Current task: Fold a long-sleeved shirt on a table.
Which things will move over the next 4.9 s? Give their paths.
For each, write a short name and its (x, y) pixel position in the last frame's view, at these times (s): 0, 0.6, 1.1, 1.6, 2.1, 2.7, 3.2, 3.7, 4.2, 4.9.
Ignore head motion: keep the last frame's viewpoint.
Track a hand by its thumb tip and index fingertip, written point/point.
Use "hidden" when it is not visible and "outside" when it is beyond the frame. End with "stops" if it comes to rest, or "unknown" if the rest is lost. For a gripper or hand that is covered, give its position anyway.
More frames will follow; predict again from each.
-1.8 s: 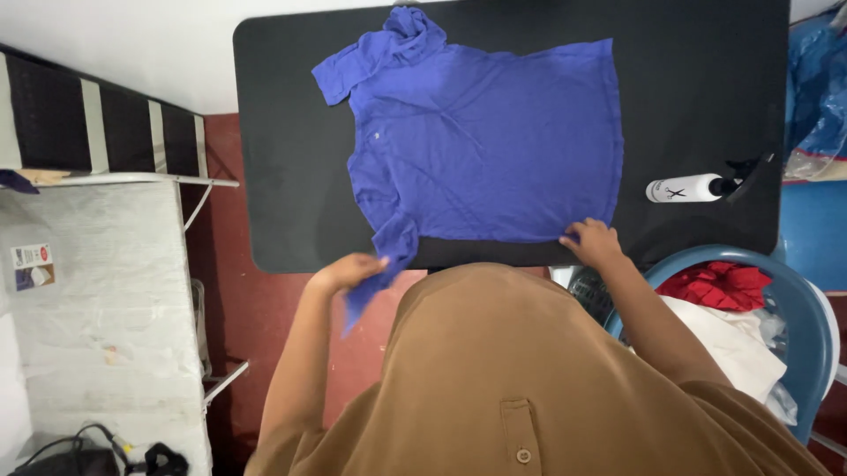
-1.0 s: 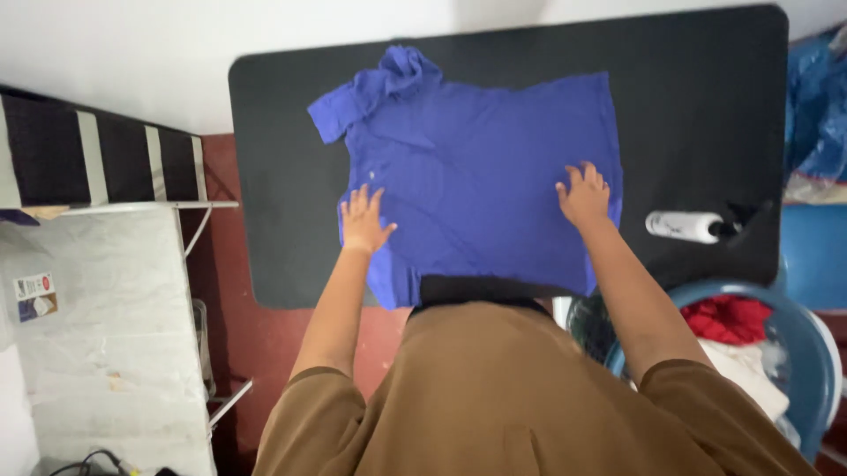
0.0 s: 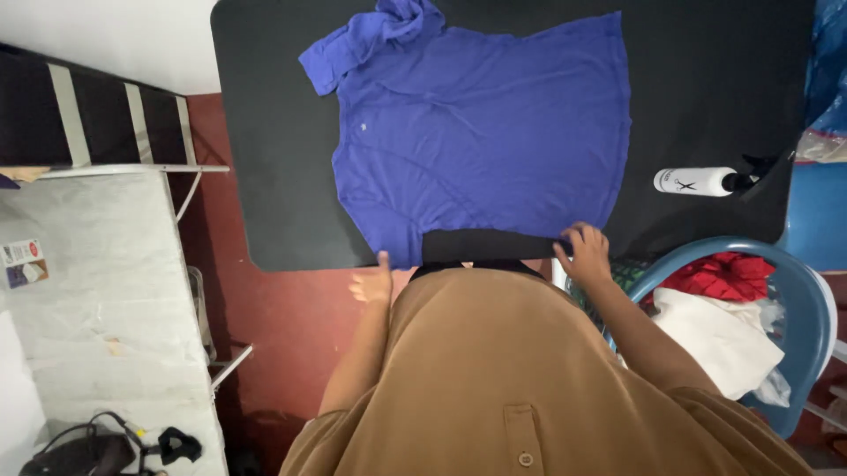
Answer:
blue long-sleeved shirt: (479, 132) (491, 160) (484, 162) (485, 157) (489, 126) (487, 138) (495, 137) (509, 122) (506, 97) (476, 103)
left hand: (388, 252)/(361, 264) (392, 286)/(378, 284) (390, 307)/(380, 297) (292, 251)/(293, 241) (391, 184)/(364, 183) (333, 199)/(322, 183) (355, 179)/(342, 166) (326, 67)/(317, 64) outside (393, 111)/(394, 115)
right hand: (555, 242)/(567, 227) (598, 248)/(596, 243) (594, 255)/(588, 248) (623, 193)/(616, 187) (599, 166)/(631, 156) (611, 183)/(627, 178) (579, 189)/(587, 169) (564, 164)/(569, 151) (575, 147)/(575, 142) (425, 87)/(425, 74)

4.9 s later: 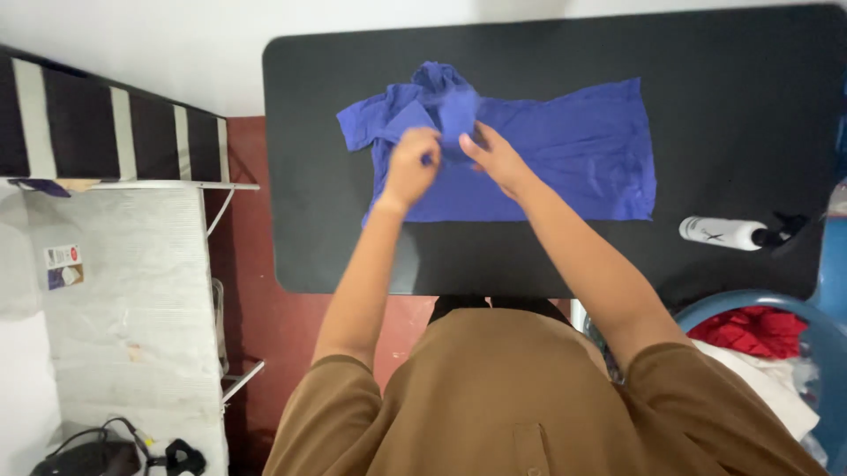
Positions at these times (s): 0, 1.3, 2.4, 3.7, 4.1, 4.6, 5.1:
blue long-sleeved shirt: (510, 159) (514, 172) (516, 153) (516, 214) (513, 219) (509, 226) (511, 226)
left hand: (432, 161)/(433, 165) (399, 180)/(397, 174) (416, 166)/(411, 166) (379, 273)/(373, 268) (371, 274)/(358, 265) (358, 275)/(363, 274) (409, 247)/(401, 243)
right hand: (463, 141)/(463, 129) (584, 76)/(577, 66) (611, 186)/(614, 178) (616, 252)/(617, 245) (626, 252)/(632, 250) (645, 265)/(651, 265) (624, 247)/(621, 239)

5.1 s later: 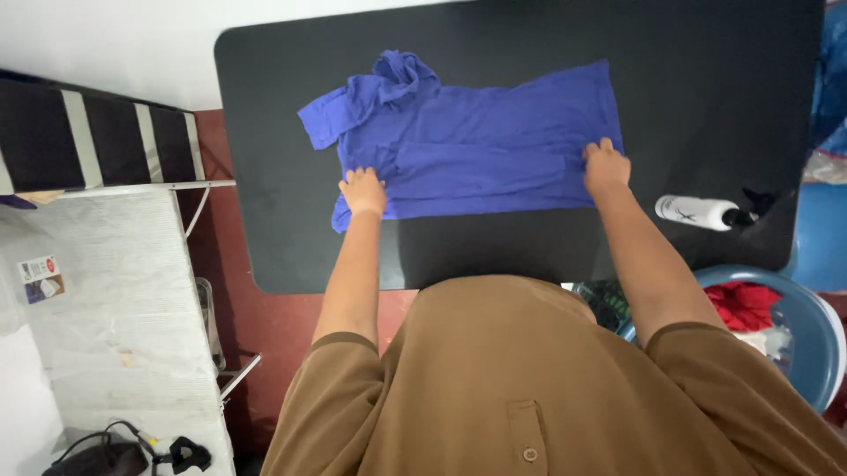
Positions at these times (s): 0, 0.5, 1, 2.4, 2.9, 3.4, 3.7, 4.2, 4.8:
blue long-sleeved shirt: (479, 149) (491, 142) (495, 136) (481, 166) (479, 176) (478, 164) (483, 155) (487, 153) (476, 172)
left hand: (380, 180)/(372, 177) (379, 184)/(371, 183) (379, 117)/(359, 80) (370, 179)/(355, 169) (340, 143)/(335, 145) (360, 165)/(348, 145) (390, 242)/(354, 217) (342, 233)/(314, 220) (397, 210)/(389, 195)
right hand: (590, 161)/(587, 154) (457, 163)/(435, 154) (588, 89)/(579, 65) (605, 161)/(604, 151) (605, 135)/(607, 132) (579, 150)/(581, 132) (552, 173)/(553, 158) (509, 215)/(505, 208) (444, 218)/(445, 193)

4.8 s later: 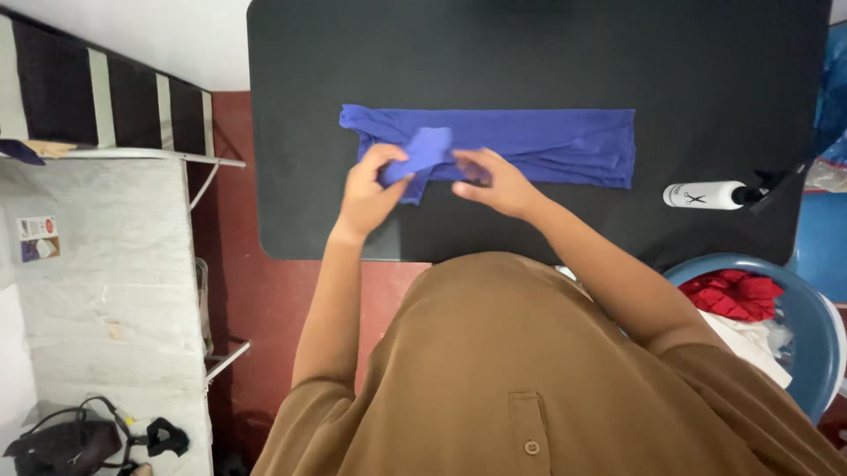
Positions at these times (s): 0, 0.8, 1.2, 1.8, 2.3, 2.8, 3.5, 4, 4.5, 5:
blue long-sleeved shirt: (492, 143) (495, 137) (499, 137) (498, 145) (501, 139) (496, 146) (501, 148) (491, 147) (449, 155) (447, 151)
left hand: (409, 176)/(402, 158) (407, 177)/(407, 167) (395, 157)/(394, 152) (395, 150)/(385, 148) (374, 133)/(368, 119) (407, 155)/(388, 129) (414, 167)/(408, 168) (370, 144)/(398, 148) (388, 145)/(378, 138) (419, 160)/(400, 136)
right hand: (455, 189)/(458, 165) (510, 26)/(521, 4) (585, 114)/(590, 84) (604, 138)/(608, 120) (594, 128)/(602, 108) (600, 151)/(644, 142) (609, 137)/(625, 133) (560, 117)/(582, 104) (453, 186)/(452, 174) (479, 179)/(482, 150)

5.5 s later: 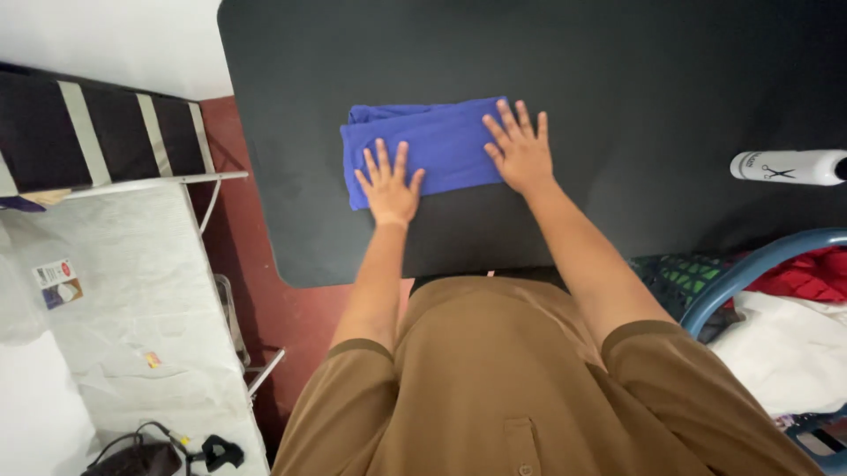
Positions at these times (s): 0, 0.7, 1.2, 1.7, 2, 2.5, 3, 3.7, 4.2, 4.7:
blue long-sleeved shirt: (429, 148) (429, 148) (429, 148) (429, 148) (429, 148) (411, 154) (444, 154) (453, 148) stops
left hand: (423, 170)/(404, 142) (386, 157)/(363, 132) (436, 157)/(422, 126) (380, 168)/(348, 149) (431, 211)/(406, 164) (437, 212)/(404, 158) (377, 181)/(378, 170) (455, 171)/(437, 140) stops
right hand: (485, 145)/(482, 115) (471, 142)/(473, 108) (427, 161)/(421, 130) (484, 148)/(481, 118) (506, 171)/(488, 161) (455, 165)/(429, 164) (511, 84)/(507, 76) (455, 161)/(443, 136) (514, 132)/(527, 100) (480, 144)/(478, 115)

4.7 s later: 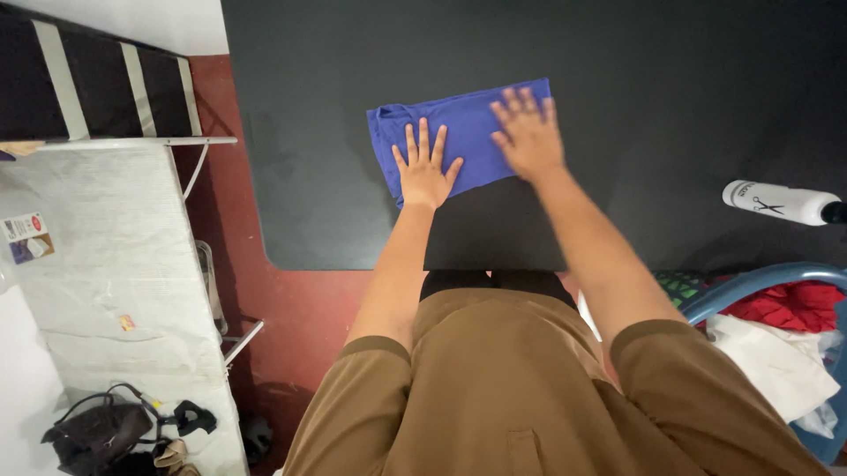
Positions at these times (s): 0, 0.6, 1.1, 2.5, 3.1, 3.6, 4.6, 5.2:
blue long-sleeved shirt: (463, 138) (467, 132) (475, 79) outside outside stops
left hand: (461, 160)/(442, 126) (463, 202)/(455, 164) (460, 141)/(460, 108) (469, 63)/(454, 27) (463, 55)/(444, 16) (461, 52)/(445, 15) (468, 26)/outside outside
right hand: (491, 134)/(492, 102) (498, 175)/(494, 145) (503, 122)/(502, 89) (505, 44)/(513, 7) (510, 32)/outside (506, 28)/outside outside outside

